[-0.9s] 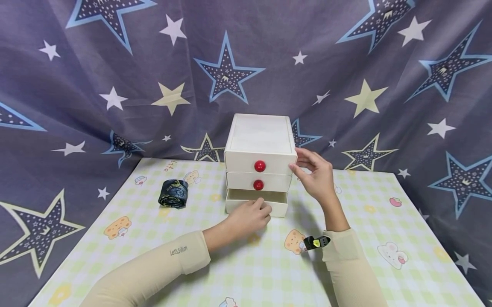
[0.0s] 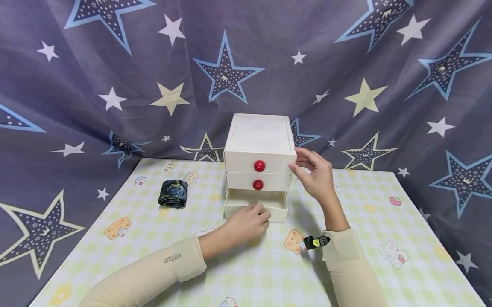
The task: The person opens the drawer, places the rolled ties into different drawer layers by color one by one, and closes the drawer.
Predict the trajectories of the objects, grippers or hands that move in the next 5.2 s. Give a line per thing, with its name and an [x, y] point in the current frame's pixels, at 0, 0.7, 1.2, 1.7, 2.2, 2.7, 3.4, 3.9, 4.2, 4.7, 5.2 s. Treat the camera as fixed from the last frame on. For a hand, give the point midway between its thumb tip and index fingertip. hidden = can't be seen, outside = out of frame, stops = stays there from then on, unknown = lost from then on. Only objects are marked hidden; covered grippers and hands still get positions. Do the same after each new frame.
white drawer with red knob: [266, 202] [262, 203] [260, 204] [258, 205] [257, 208] [257, 211] [257, 213] stops
left hand: [254, 219] [255, 225] [255, 226] [256, 227] [256, 231] [256, 235] [256, 241] [257, 241] [258, 238] [254, 228] [233, 206]

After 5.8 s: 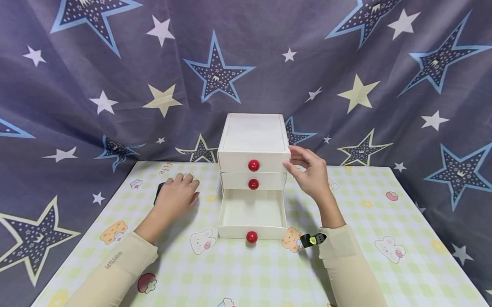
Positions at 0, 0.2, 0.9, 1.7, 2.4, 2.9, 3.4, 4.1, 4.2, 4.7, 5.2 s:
rolled dark blue patterned tie: [161, 192] [165, 192] [173, 193] [175, 192] [175, 184] [186, 181] [201, 185] [226, 194] [231, 196] [242, 198] [248, 202]
left hand: [192, 188] [183, 186] [177, 187] [178, 190] [179, 184] [188, 183] [203, 187] [226, 199] [230, 200] [242, 202] [247, 204]

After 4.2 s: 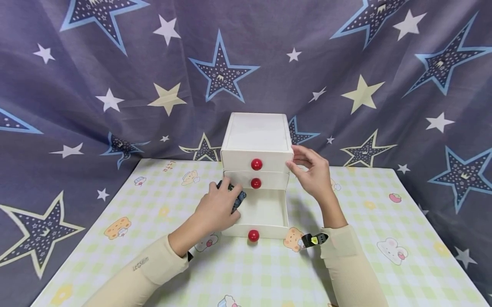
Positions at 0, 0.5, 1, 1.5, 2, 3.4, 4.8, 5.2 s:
rolled dark blue patterned tie: [234, 194] [245, 196] [251, 200] [255, 204] [255, 205] [249, 205] stops
left hand: [233, 199] [245, 200] [249, 203] [257, 207] [257, 205] [251, 209] [250, 237] [250, 238]

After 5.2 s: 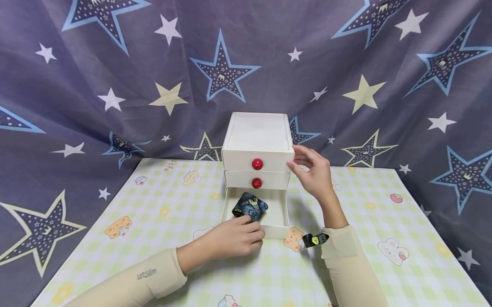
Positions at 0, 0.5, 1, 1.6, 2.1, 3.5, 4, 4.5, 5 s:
white drawer with red knob: [264, 219] [265, 219] [265, 219] [267, 215] [269, 213] [270, 208] stops
left hand: [250, 238] [251, 239] [251, 240] [250, 233] [251, 231] [251, 223] [250, 222] [250, 220] [252, 217]

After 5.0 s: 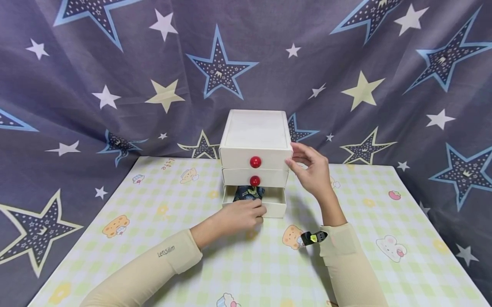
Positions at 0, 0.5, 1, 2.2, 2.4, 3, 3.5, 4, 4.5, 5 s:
left hand: [250, 216] [252, 220] [251, 207] [246, 205] [247, 206] [252, 210] stops

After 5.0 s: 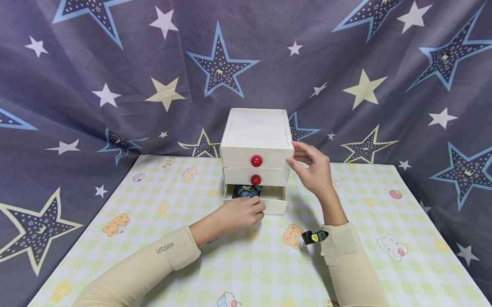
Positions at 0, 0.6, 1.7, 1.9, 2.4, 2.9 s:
left hand: [251, 211] [250, 208] [250, 201] stops

